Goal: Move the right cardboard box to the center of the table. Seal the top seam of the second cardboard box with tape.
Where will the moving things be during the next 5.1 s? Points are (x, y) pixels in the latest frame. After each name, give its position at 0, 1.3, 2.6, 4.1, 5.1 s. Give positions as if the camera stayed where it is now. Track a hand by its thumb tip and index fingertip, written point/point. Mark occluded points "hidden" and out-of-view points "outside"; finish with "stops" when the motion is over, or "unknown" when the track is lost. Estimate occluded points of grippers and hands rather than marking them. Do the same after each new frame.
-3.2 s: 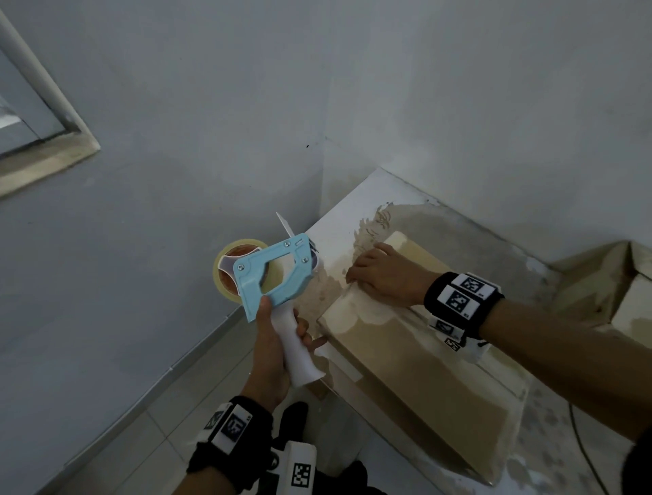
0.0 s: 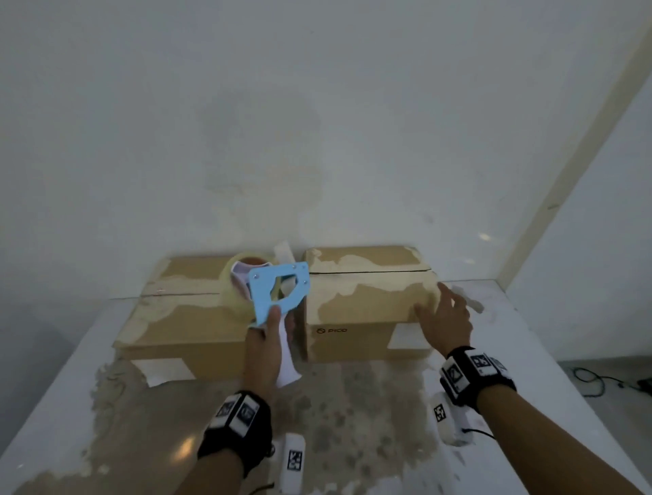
blue tape dispenser with tape roll: (271, 294) (266, 461) (455, 356) (469, 355) (485, 380)
cardboard box with white label: (371, 301) (403, 421) (401, 434) stops
left hand: (275, 307)/(283, 311) outside/(276, 483) (373, 344)/(402, 378) (425, 381)/(427, 377) (402, 392)/(406, 401)
right hand: (417, 306)/(440, 288) (503, 468)/(506, 434) (470, 400)/(443, 404) (482, 396)/(468, 401) (514, 425)/(504, 427)

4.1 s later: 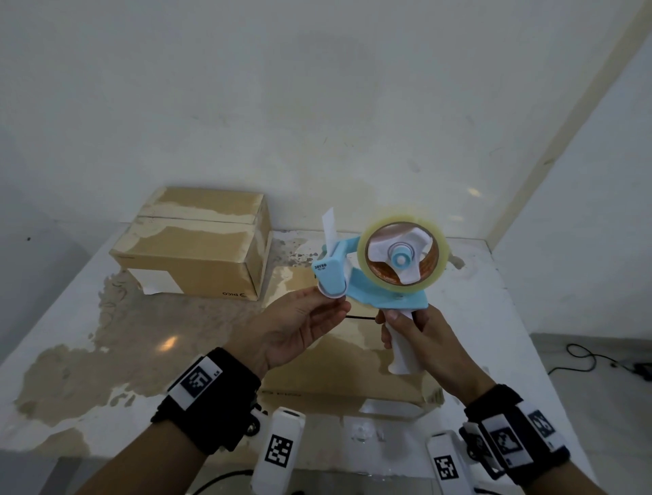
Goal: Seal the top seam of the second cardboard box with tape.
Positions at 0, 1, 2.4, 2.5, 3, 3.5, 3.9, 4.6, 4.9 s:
blue tape dispenser with tape roll: (387, 278) (393, 298) (319, 297) (316, 299) (310, 298) (309, 295) (310, 297) (308, 299) (306, 302)
left hand: (338, 292)/(344, 291) (323, 302)/(328, 312) (256, 303)/(255, 310) (258, 307)/(259, 312) (253, 314)/(256, 319) (255, 316)/(261, 328) (259, 323)/(263, 327) (264, 312)/(275, 306) (263, 314)/(274, 312)
right hand: (387, 311)/(380, 317) (406, 334)/(402, 338) (347, 317)/(340, 296) (343, 319)/(336, 297) (337, 313)/(333, 292) (338, 313)/(333, 292) (339, 314)/(333, 294) (340, 316)/(337, 303) (345, 315)/(339, 303)

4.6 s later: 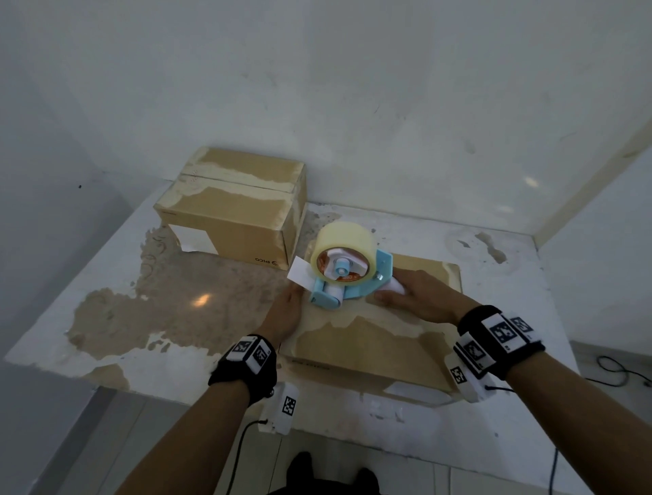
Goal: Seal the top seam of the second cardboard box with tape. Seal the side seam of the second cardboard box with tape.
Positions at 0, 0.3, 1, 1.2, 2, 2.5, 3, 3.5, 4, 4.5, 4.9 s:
blue tape dispenser with tape roll: (345, 274) (343, 277) (419, 286) (420, 286) (461, 301) (517, 315) (530, 330) (520, 332) (573, 365) (572, 324) (582, 316)
left hand: (299, 281)/(310, 277) (297, 283)/(307, 283) (342, 305)/(333, 274) (376, 325)/(368, 289) (397, 332)/(387, 294) (426, 342)/(415, 302) (460, 348)/(450, 307) (461, 348)/(449, 307) (459, 349)/(449, 309) (483, 347)/(478, 340) (509, 263)/(514, 299)
right hand: (377, 295)/(373, 281) (383, 295)/(376, 282) (447, 307)/(439, 299) (447, 305)/(437, 299) (489, 329)/(493, 327) (542, 344)/(551, 342) (541, 357)/(548, 353) (538, 357)/(549, 354) (579, 400)/(599, 415) (540, 344)/(547, 378) (547, 334)/(539, 366)

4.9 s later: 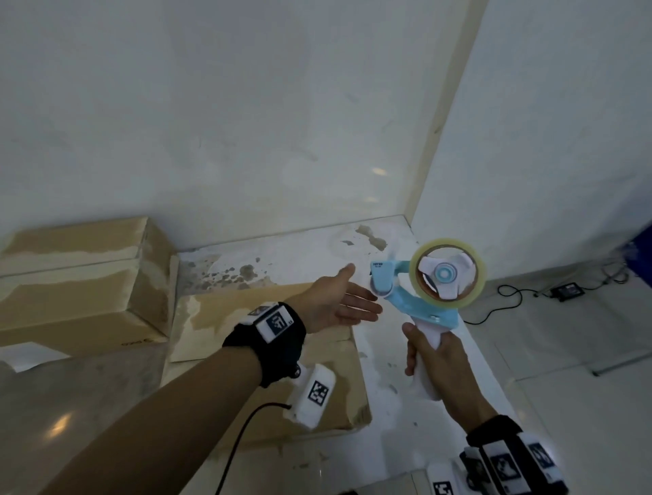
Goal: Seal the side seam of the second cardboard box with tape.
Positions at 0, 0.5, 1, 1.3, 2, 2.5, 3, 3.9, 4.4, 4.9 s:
blue tape dispenser with tape roll: (430, 296) (416, 297) (414, 305) (402, 316) (376, 286) (372, 287) (369, 286) (366, 287) (384, 311) (439, 412)
left hand: (358, 267)/(376, 299) (360, 277)/(366, 294) (360, 273)/(353, 283) (358, 279)/(354, 284) (335, 267)/(320, 266) (320, 265)/(311, 267) (319, 255)/(325, 261) (319, 271)/(326, 273) (317, 272)/(321, 277) (319, 272)/(317, 278)
right hand: (409, 324)/(411, 358) (397, 326)/(398, 358) (394, 337)/(391, 376) (375, 344)/(372, 359) (359, 311)/(359, 317) (357, 313)/(359, 319) (354, 314)/(358, 320) (352, 316)/(357, 324) (379, 348)/(385, 368) (428, 467)/outside

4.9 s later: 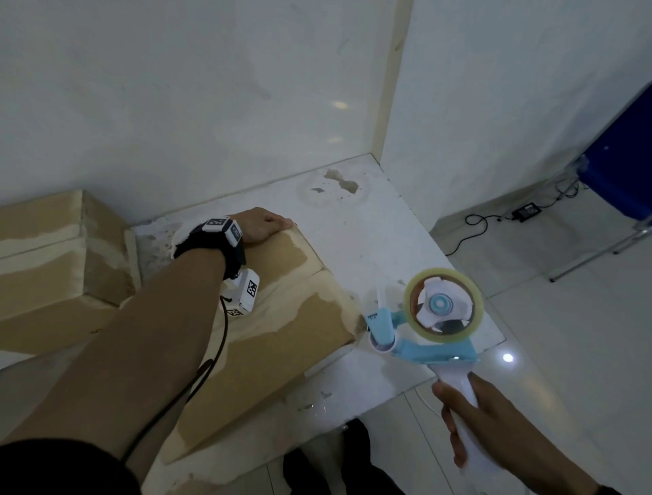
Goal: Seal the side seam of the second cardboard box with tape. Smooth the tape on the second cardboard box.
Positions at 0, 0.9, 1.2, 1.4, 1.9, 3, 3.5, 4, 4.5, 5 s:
blue tape dispenser with tape roll: (432, 332) (434, 349) (443, 356) (439, 369) (425, 427) (394, 252) (196, 299) (82, 373) outside (14, 387)
left hand: (293, 220)/(292, 228) (358, 315)/(361, 312) (363, 315)/(364, 311) (361, 315)/(361, 310) (362, 312)/(360, 308) (413, 335)/(417, 328) (215, 332)/(243, 329) (131, 403)/(153, 415) (27, 441)/(77, 435) (66, 405)/(88, 407)
right hand: (428, 382)/(445, 413) (435, 405)/(442, 429) (448, 418)/(459, 453) (445, 426)/(465, 472) (445, 484)/outside (432, 312)/(409, 325) (265, 365)/(264, 352) (159, 306)/(163, 326) (70, 324)/(77, 342) (102, 293)/(116, 297)

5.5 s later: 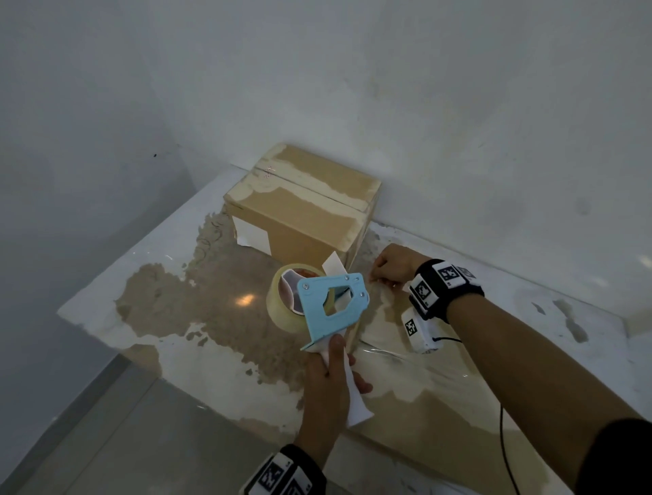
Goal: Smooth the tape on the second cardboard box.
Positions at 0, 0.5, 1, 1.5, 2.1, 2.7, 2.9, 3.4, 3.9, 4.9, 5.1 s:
blue tape dispenser with tape roll: (322, 308) (327, 309) (323, 308) (322, 310) (326, 306) (331, 307) (333, 316) (281, 428) (278, 473) (258, 377) (269, 359)
left hand: (337, 337)/(341, 346) (341, 336)/(347, 348) (337, 334)/(346, 341) (333, 333)/(343, 340) (339, 334)/(347, 344) (341, 331)/(350, 345) (345, 339)/(352, 349) (290, 464)/(308, 478) outside (275, 405)/(288, 407) (288, 381)/(301, 383)
right hand: (375, 276)/(379, 282) (381, 274)/(382, 273) (389, 328)/(374, 330) (363, 348)/(356, 348) (380, 277)/(371, 281) (386, 284)/(377, 292) (387, 287)/(377, 296) (384, 287)/(377, 297) (384, 288)/(377, 297) (387, 290)/(379, 299) (378, 312)/(371, 317)

